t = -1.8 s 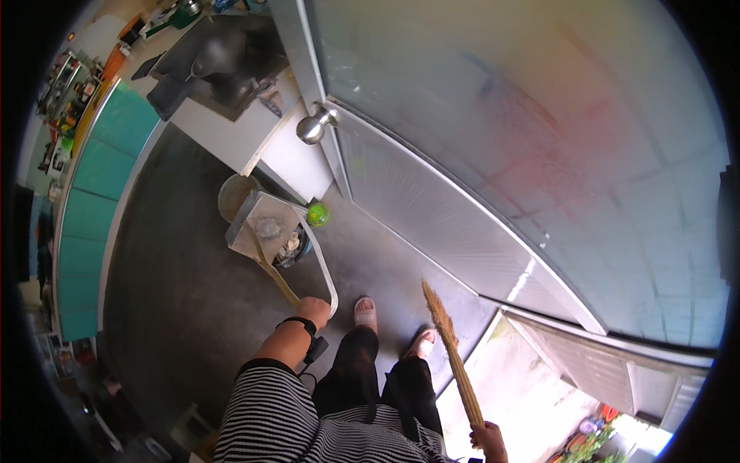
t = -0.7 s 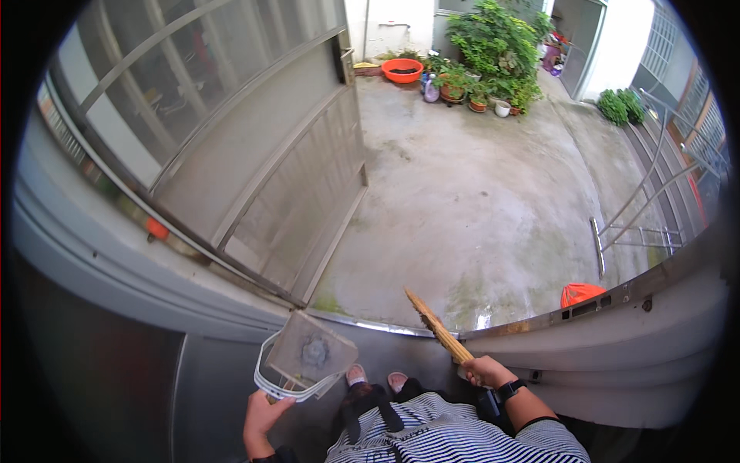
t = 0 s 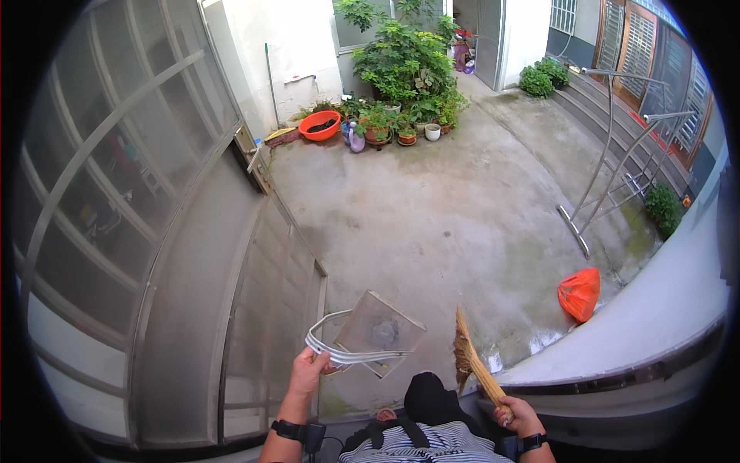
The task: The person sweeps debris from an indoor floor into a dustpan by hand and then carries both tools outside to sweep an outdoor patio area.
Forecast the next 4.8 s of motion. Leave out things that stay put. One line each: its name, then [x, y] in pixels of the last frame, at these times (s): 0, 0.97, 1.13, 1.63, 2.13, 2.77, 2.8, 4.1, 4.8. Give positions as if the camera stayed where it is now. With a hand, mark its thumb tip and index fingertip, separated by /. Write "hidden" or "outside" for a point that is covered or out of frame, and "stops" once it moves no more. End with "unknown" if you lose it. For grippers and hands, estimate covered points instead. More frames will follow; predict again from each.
gray long-handled dustpan: [376, 336] [342, 181] [325, 169] [284, 172] [246, 184] [217, 149] [216, 149] [221, 127] [234, 130]
straw broom: [473, 363] [445, 228] [436, 210] [397, 176] [327, 145] [265, 141] [263, 142] [243, 132] [239, 131]
left hand: [328, 354]/[327, 355] [315, 173]/[316, 178] [304, 162]/[306, 167] [257, 170]/[263, 172] [229, 183]/[236, 185] [203, 151]/[205, 153] [203, 150]/[205, 152] [215, 124]/[216, 126] [233, 128]/[233, 128]
right hand: [500, 399]/[498, 405] [457, 224]/[462, 227] [447, 202]/[452, 203] [399, 159]/[401, 158] [334, 131]/[335, 132] [269, 124]/[270, 125] [266, 123]/[267, 125] [234, 114]/[233, 115] [229, 112]/[228, 113]

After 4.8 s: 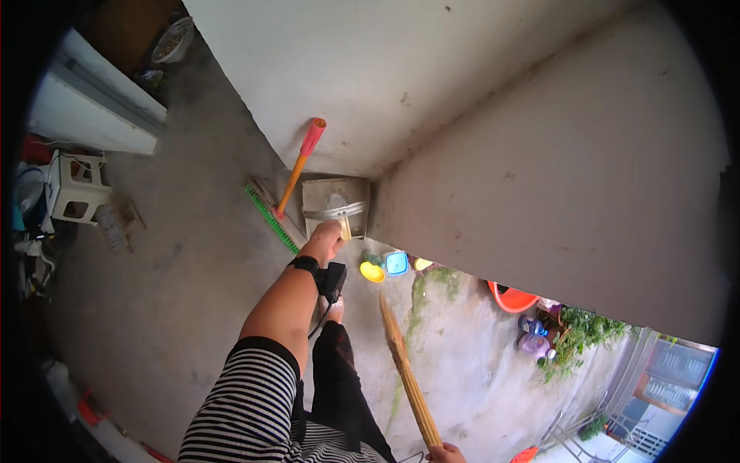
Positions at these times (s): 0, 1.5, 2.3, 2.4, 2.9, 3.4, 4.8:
straw broom: [404, 365] [329, 238] [329, 239] [332, 238] [332, 238] hidden hidden
left hand: [340, 222]/[342, 218] [212, 426]/[214, 432] [240, 462]/[244, 462] [232, 462]/[234, 461] [204, 443]/[213, 443] [246, 452]/[248, 450] [445, 427]/[443, 423]
right hand: [436, 444]/[431, 450] [363, 251]/[365, 249] [362, 220]/[361, 208] [367, 240]/[377, 240] [393, 261]/[401, 269] [173, 252]/[180, 245] outside

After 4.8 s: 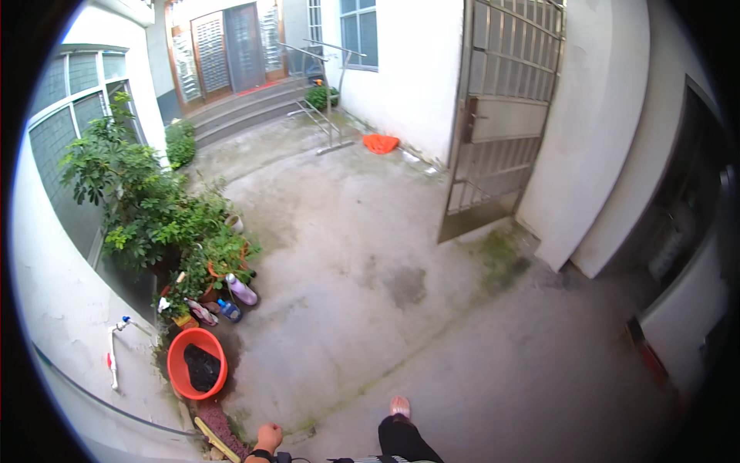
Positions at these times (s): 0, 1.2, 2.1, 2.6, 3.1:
left hand: [275, 430]/[276, 432] [305, 244]/[305, 247] [328, 175]/[328, 177] [395, 150]/[395, 152] [413, 136]/[414, 138]
right hand: outside [446, 263]/[450, 269] [448, 148]/[449, 151] [470, 145]/[470, 147] [493, 138]/[494, 139]

